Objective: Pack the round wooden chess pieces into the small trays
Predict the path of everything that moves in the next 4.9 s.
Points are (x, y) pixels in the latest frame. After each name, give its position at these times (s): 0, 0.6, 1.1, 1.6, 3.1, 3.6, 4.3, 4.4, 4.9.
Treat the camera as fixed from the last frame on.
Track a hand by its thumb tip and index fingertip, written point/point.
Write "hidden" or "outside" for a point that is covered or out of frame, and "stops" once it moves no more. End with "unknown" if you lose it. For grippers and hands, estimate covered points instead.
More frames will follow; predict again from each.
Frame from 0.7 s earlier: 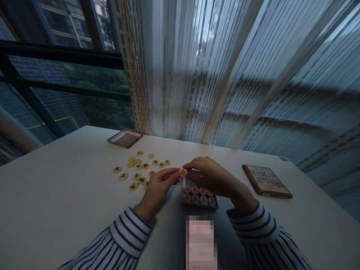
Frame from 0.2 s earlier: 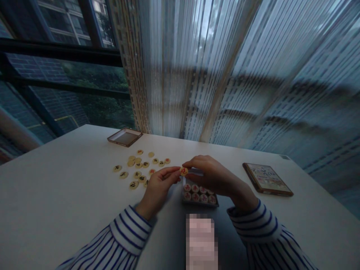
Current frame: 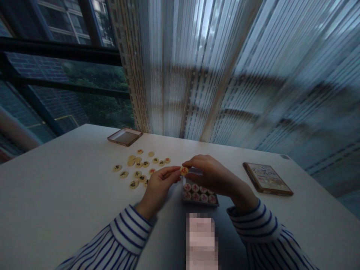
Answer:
round wooden chess piece with red character: (184, 171) (185, 172) (194, 169) (195, 176) (195, 180) stops
left hand: (183, 172)/(182, 168) (183, 173)/(182, 169) (181, 170)/(183, 171) (180, 170)/(183, 173) (179, 171)/(182, 175) (179, 170)/(183, 175) (179, 171)/(182, 175) (179, 171)/(182, 175) (183, 183)/(185, 178)
right hand: (186, 175)/(181, 168) (185, 177)/(182, 168) (194, 171)/(193, 167) (196, 177)/(194, 177) (196, 178)/(195, 179) (200, 177)/(195, 180) (202, 171)/(200, 174) (204, 167)/(202, 170) (216, 183)/(211, 177)

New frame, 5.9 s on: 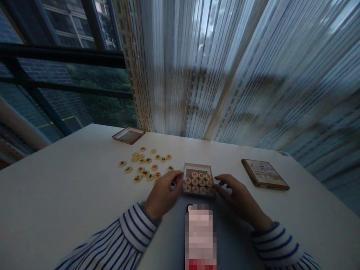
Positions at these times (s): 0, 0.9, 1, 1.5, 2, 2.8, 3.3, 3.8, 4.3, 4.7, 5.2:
round wooden chess piece with red character: (155, 167) hidden hidden hidden (154, 166) (155, 161) (159, 159) (174, 171) (177, 171) stops
left hand: (181, 180)/(184, 175) (155, 168)/(156, 162) (156, 167)/(156, 162) (156, 165)/(156, 161) (157, 166)/(157, 163) (157, 162)/(158, 158) (161, 161)/(161, 155) (178, 174)/(175, 167) (173, 171)/(176, 166) (174, 173)/(173, 167) (177, 173)/(175, 170)
right hand: (217, 186)/(214, 181) (212, 185)/(211, 186) (209, 183)/(208, 184) (189, 169)/(187, 169) (189, 171)/(187, 171) (190, 171)/(188, 171) (189, 171)/(188, 172) (181, 175)/(176, 172) (181, 175)/(178, 171) (181, 176)/(178, 171) (179, 179)/(177, 170)

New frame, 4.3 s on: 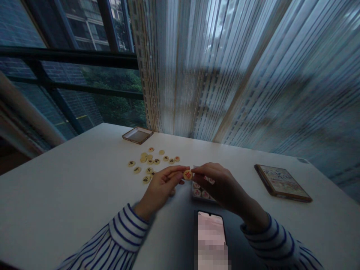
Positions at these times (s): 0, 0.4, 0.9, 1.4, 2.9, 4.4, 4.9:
round wooden chess piece with red character: (188, 175) (189, 175) (190, 177) (201, 169) (197, 176) (197, 178) (198, 178)
left hand: (184, 174)/(187, 169) (185, 177)/(183, 170) (188, 177)/(186, 173) (186, 174)/(183, 172) (183, 172)/(181, 171) (196, 208)/(196, 179) (200, 232)/(205, 185)
right hand: (193, 179)/(189, 174) (193, 181)/(189, 175) (191, 183)/(188, 173) (201, 173)/(199, 167) (198, 177)/(196, 176) (200, 176)/(198, 175) (201, 174)/(199, 174)

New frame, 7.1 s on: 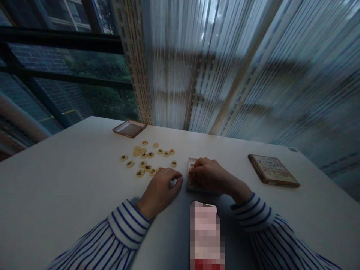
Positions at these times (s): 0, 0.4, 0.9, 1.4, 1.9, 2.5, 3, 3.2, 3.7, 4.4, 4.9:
round wooden chess piece with red character: (172, 151) (172, 151) (172, 151) (172, 151) (172, 151) (173, 149) (176, 157) (176, 160) stops
left hand: (181, 180)/(182, 181) (180, 180)/(182, 181) (176, 175)/(179, 175) (165, 160)/(167, 154) (159, 156)/(162, 149) (158, 153)/(161, 148) (172, 154)/(176, 159) (174, 156)/(177, 159) (177, 158)/(180, 161) (174, 157)/(176, 157) (175, 158)/(176, 157)
right hand: (193, 177)/(190, 176) (194, 178)/(190, 176) (203, 156)/(197, 155) (197, 157)/(192, 155) (176, 152)/(173, 146) (173, 151)/(172, 148) (173, 160)/(176, 158) (174, 162)/(179, 161) (174, 164)/(181, 164) (179, 162)/(175, 158) (177, 166)/(175, 159)

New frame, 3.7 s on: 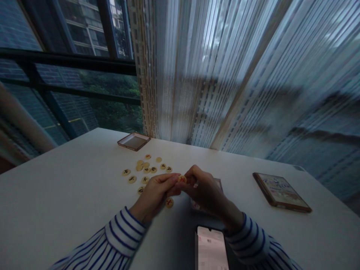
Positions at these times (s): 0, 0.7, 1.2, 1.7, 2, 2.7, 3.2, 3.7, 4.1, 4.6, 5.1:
round wooden chess piece with red character: (182, 179) (180, 177) (182, 179) (196, 168) (199, 172) (197, 179) stops
right hand: (179, 182)/(186, 183) (184, 181)/(179, 175) (182, 184)/(180, 177) (196, 172)/(194, 166) (199, 175)/(197, 172) (200, 182)/(198, 178) (200, 182)/(199, 180) stops

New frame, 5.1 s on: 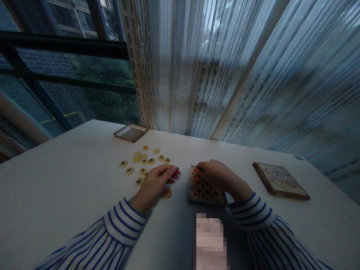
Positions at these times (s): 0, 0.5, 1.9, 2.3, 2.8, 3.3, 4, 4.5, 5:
round wooden chess piece with red character: (168, 193) (168, 193) (168, 193) (168, 193) (168, 193) (168, 193) (167, 193) (172, 189) (180, 193)
left hand: (178, 167)/(180, 171) (178, 167)/(180, 171) (189, 201)/(192, 186) (187, 202)/(193, 188) (189, 201)/(193, 188) (166, 188)/(167, 177) (165, 198)/(170, 188) (172, 192)/(174, 185) (184, 201)/(182, 191)
right hand: (199, 172)/(199, 172) (200, 171)/(200, 173) (221, 172)/(219, 170) (222, 178)/(218, 177) (223, 178)/(219, 175) (223, 174)/(220, 177) (207, 173)/(206, 172) (203, 178)/(202, 179) (188, 200)/(182, 192)

